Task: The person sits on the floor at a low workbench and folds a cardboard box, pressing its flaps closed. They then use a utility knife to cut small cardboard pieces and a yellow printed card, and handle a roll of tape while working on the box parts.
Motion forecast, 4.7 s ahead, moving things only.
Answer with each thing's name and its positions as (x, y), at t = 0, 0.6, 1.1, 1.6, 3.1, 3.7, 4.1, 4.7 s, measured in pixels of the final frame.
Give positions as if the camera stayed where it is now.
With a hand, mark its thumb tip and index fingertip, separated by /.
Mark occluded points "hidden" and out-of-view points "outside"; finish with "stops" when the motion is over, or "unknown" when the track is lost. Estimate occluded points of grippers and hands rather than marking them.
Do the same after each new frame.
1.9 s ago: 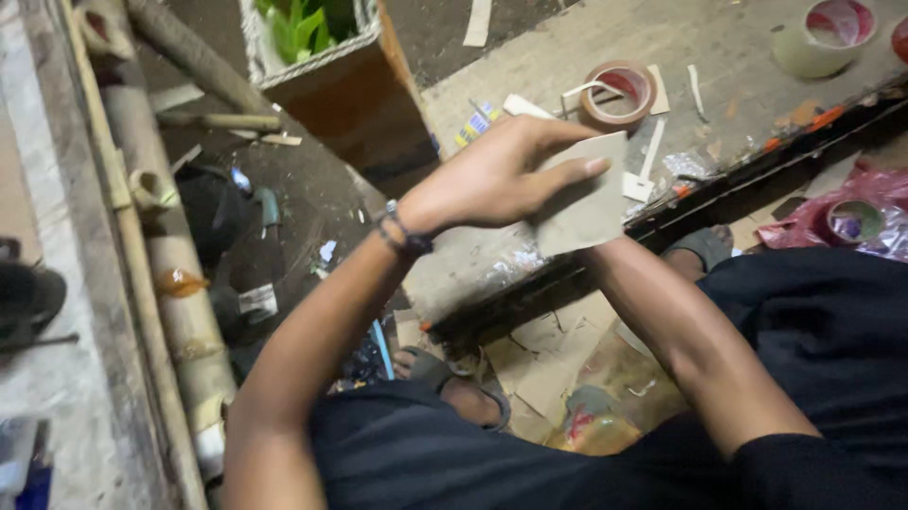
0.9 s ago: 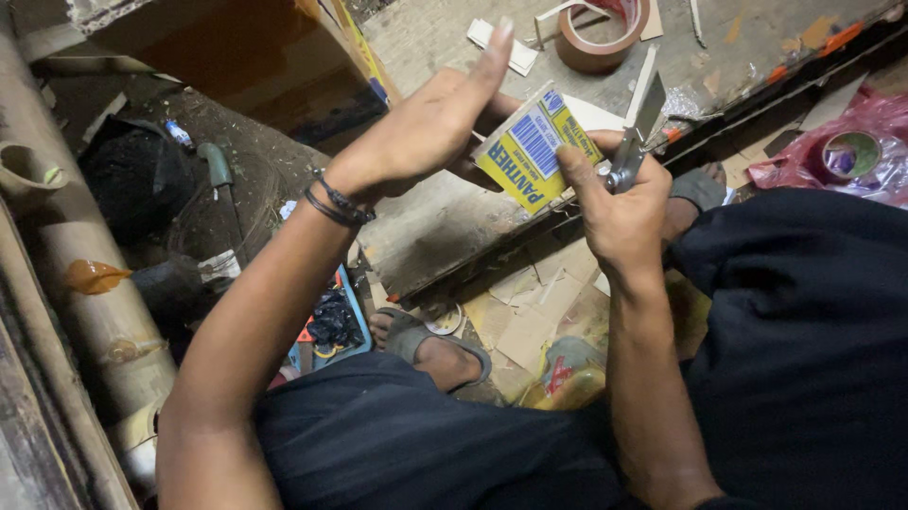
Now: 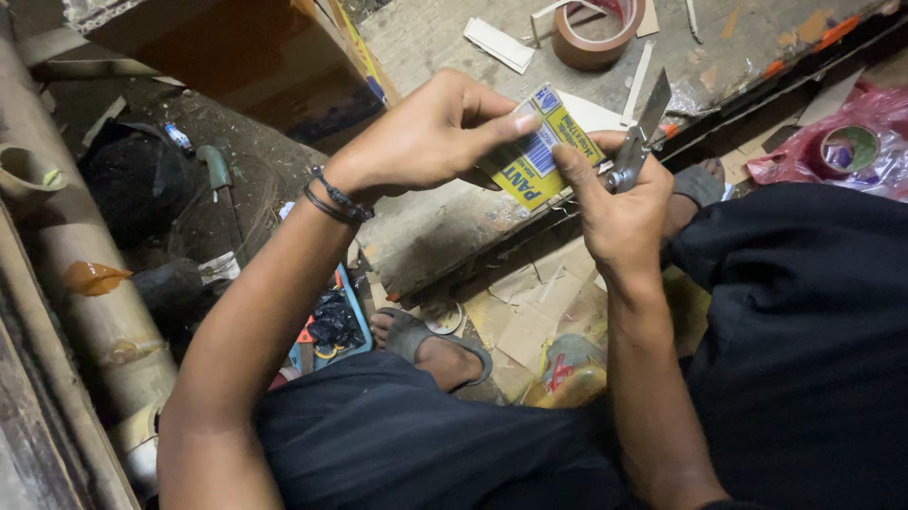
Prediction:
yellow printed cardboard card: (539, 149) (533, 149) (539, 132) (543, 124) (549, 130) (521, 136) (493, 162) (507, 168)
gray utility knife: (638, 135) (651, 125) (657, 127) (653, 135) (654, 132) (598, 150) (553, 182) (537, 198)
left hand: (535, 123)/(538, 153) (523, 98)/(531, 136) (525, 95)/(534, 121) (519, 100)/(529, 119) (531, 115)/(535, 140) (507, 135)/(500, 131) (488, 158)/(478, 154) (496, 166)/(484, 164)
right hand: (562, 150)/(573, 143) (582, 152)/(569, 151) (584, 147)/(574, 143) (562, 163)/(570, 153) (564, 164)/(571, 155) (551, 168)/(563, 154) (545, 210)/(562, 212) (533, 222)/(552, 226)

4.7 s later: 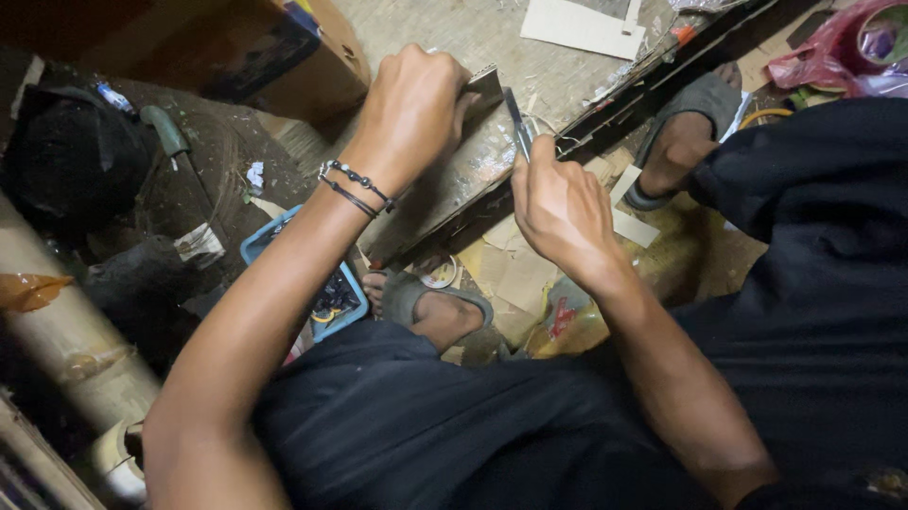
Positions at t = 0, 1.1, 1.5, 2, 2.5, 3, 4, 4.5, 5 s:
yellow printed cardboard card: (482, 96) (488, 93) (496, 103) (484, 101) (480, 114) (479, 115) (485, 108) (485, 106) (476, 76)
gray utility knife: (521, 130) (511, 114) (520, 137) (539, 88) (518, 86) (520, 132) (510, 131) (508, 132) (598, 114)
left hand: (469, 96)/(455, 95) (475, 96)/(459, 90) (479, 95)/(466, 89) (468, 95)/(453, 96) (481, 130)/(452, 107) (469, 129)/(460, 121) (472, 121)/(463, 111) (469, 120)/(460, 110) (498, 69)/(488, 75)
right hand: (518, 160)/(540, 162) (508, 144)/(533, 142) (514, 173)/(540, 169) (504, 130)/(537, 106) (495, 137)/(515, 121) (525, 162)/(543, 160) (507, 159)/(529, 153) (510, 173)/(528, 160) (544, 147)/(565, 143)

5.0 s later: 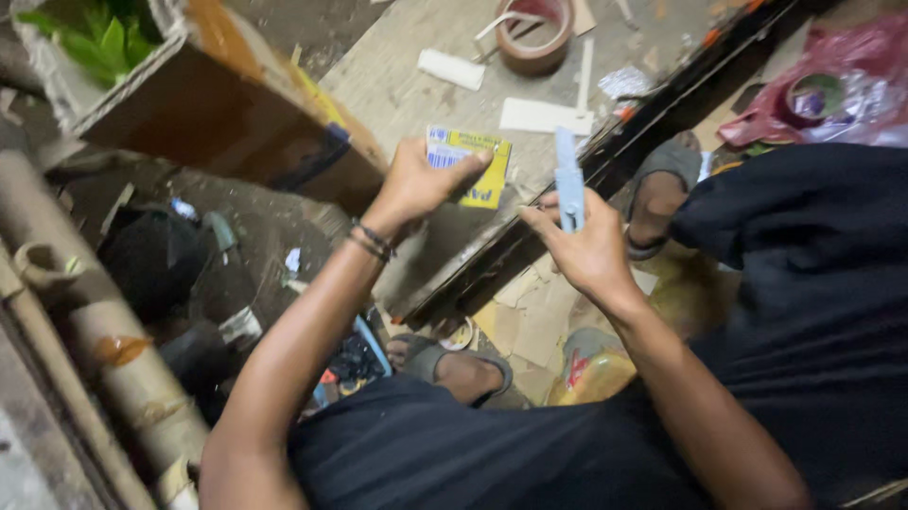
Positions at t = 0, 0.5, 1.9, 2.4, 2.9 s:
yellow printed cardboard card: (470, 166) (515, 162) (455, 179) (485, 188) (462, 194)
gray utility knife: (569, 184) (561, 161) (539, 191) (544, 189) (528, 192)
left hand: (485, 159)/(479, 164) (480, 203)/(472, 93) (469, 179)/(444, 182) (501, 185)/(491, 185) (455, 197)/(444, 189)
right hand: (530, 213)/(547, 209) (552, 178)/(544, 177) (499, 225)/(512, 209) (510, 221)/(519, 221) (525, 215)/(532, 223)

